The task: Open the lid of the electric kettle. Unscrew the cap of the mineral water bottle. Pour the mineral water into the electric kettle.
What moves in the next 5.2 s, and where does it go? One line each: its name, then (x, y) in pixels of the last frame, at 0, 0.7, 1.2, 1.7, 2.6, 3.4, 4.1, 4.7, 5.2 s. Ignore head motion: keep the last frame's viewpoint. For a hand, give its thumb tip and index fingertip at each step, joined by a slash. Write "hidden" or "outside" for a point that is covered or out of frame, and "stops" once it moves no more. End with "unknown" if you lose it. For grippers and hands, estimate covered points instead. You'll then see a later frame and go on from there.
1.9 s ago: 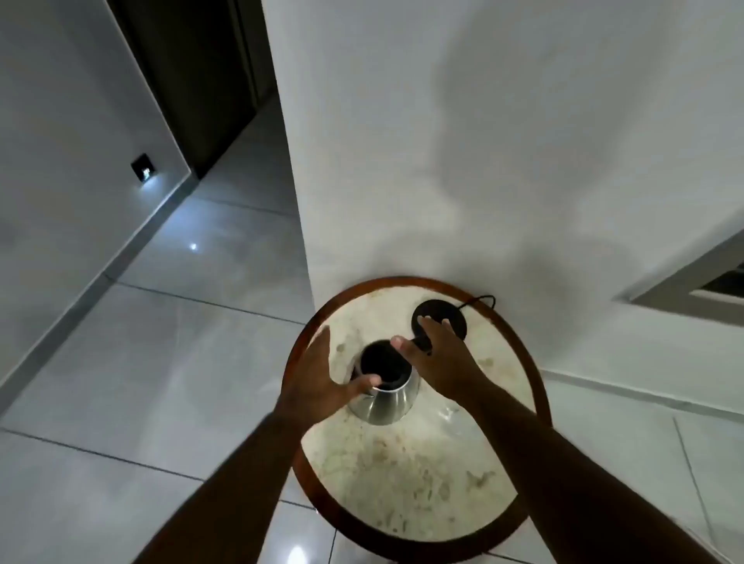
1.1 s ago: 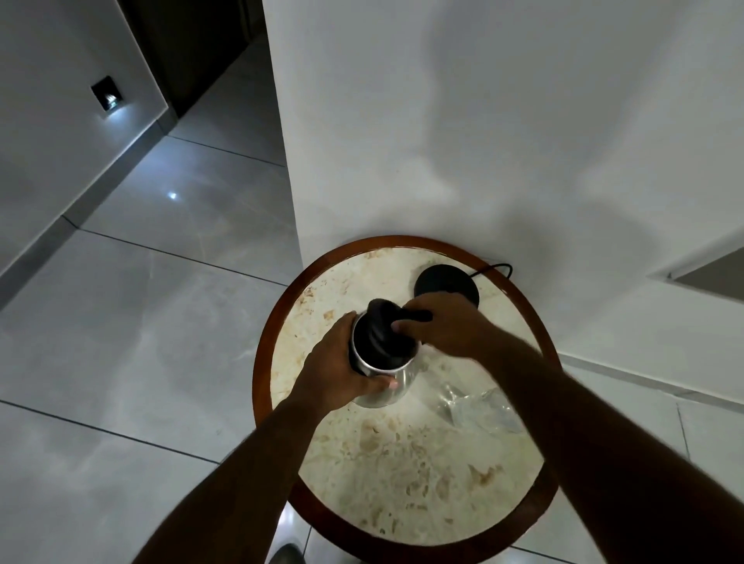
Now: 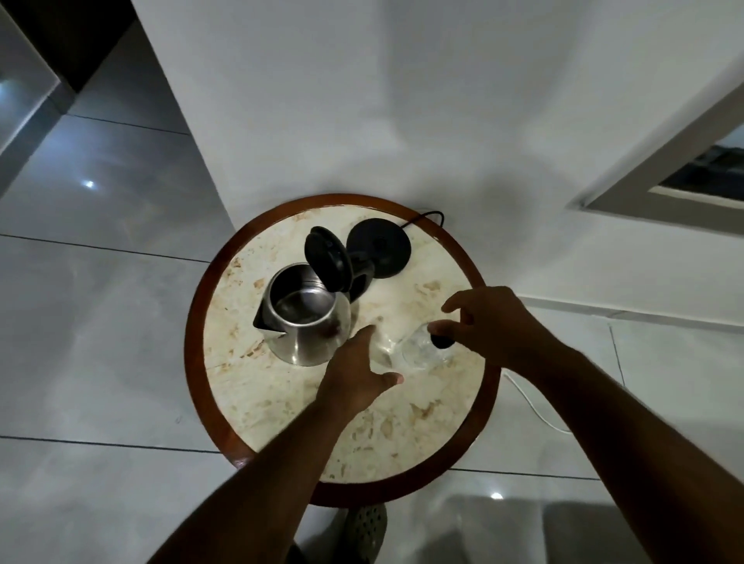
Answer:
clear plastic water bottle: (409, 351) (424, 342) (422, 341) (429, 341) (411, 346) (375, 382) (387, 376) (388, 378) (359, 368)
dark blue bottle cap: (442, 337) (441, 340) (440, 335) (455, 372) stops
left hand: (405, 377)/(373, 323) (432, 367)/(435, 325) (427, 366)/(430, 321) (433, 372)/(434, 324) (302, 359)/(248, 302) (305, 336)/(283, 273) (305, 333)/(281, 272) (303, 332)/(278, 272) (317, 353)/(293, 345)
right hand: (426, 322)/(441, 304) (458, 350)/(446, 343) (443, 334)/(434, 325) (456, 379)/(454, 377) (380, 357)/(412, 340) (339, 383)/(356, 359) (350, 374)/(371, 365) (351, 380)/(369, 355) (349, 396)/(356, 354)

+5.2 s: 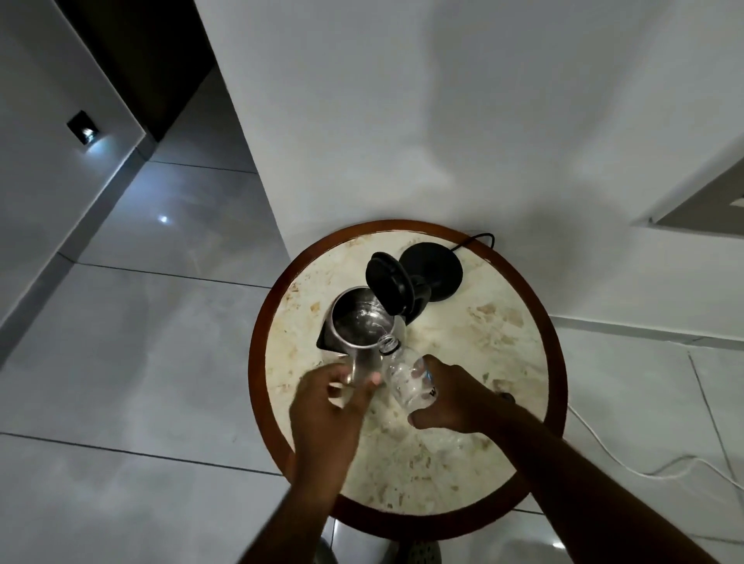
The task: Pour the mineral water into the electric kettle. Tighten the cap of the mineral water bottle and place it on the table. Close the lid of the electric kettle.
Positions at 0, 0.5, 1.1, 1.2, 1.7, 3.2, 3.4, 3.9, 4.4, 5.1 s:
steel electric kettle with black lid: (363, 333) (363, 333) (363, 333) (363, 333) (363, 333) (370, 336) (370, 337) (367, 337) (372, 334) (448, 246)
clear plastic water bottle: (418, 393) (436, 368) (468, 361) (469, 363) (468, 358) (477, 371) stops
dark blue bottle cap: (506, 399) (518, 385) (533, 367) (547, 335) (511, 348) hidden hidden (516, 349) stops
left hand: (381, 376)/(356, 367) (479, 387)/(464, 341) (509, 384)/(503, 336) (512, 385)/(503, 337) (510, 382)/(500, 340) (382, 364)/(361, 302) (380, 362)/(356, 303) (376, 359)/(344, 301) (377, 358)/(358, 294) (464, 241)/(455, 182)
right hand: (409, 421)/(413, 378) (440, 406)/(451, 352) (524, 368)/(525, 358) (538, 341)/(540, 322) (499, 348)/(500, 337) (381, 286)/(397, 281) (373, 294)/(388, 287) (356, 322)/(384, 300) (407, 328)/(400, 297) (495, 235)/(506, 226)

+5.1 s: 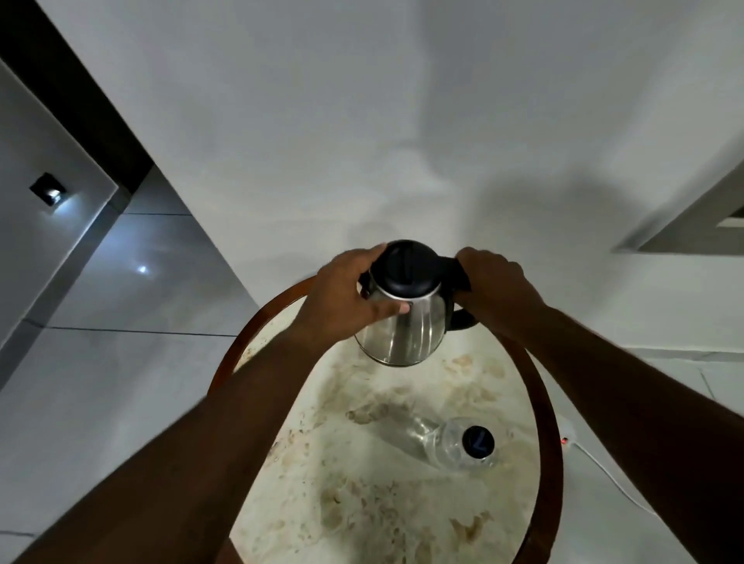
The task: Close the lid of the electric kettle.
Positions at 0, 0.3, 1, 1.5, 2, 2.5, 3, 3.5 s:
left hand: (410, 309)/(396, 241) (411, 303)/(403, 250) (399, 295)/(384, 252) (395, 295)/(383, 257) (393, 296)/(382, 258) (390, 299)/(382, 258) (386, 300)/(382, 257) (350, 357)/(329, 280)
right hand: (453, 289)/(464, 279) (453, 290)/(461, 281) (461, 297)/(473, 257) (445, 289)/(457, 259) (441, 291)/(457, 261) (440, 291)/(460, 261) (438, 294)/(460, 260) (452, 326)/(492, 278)

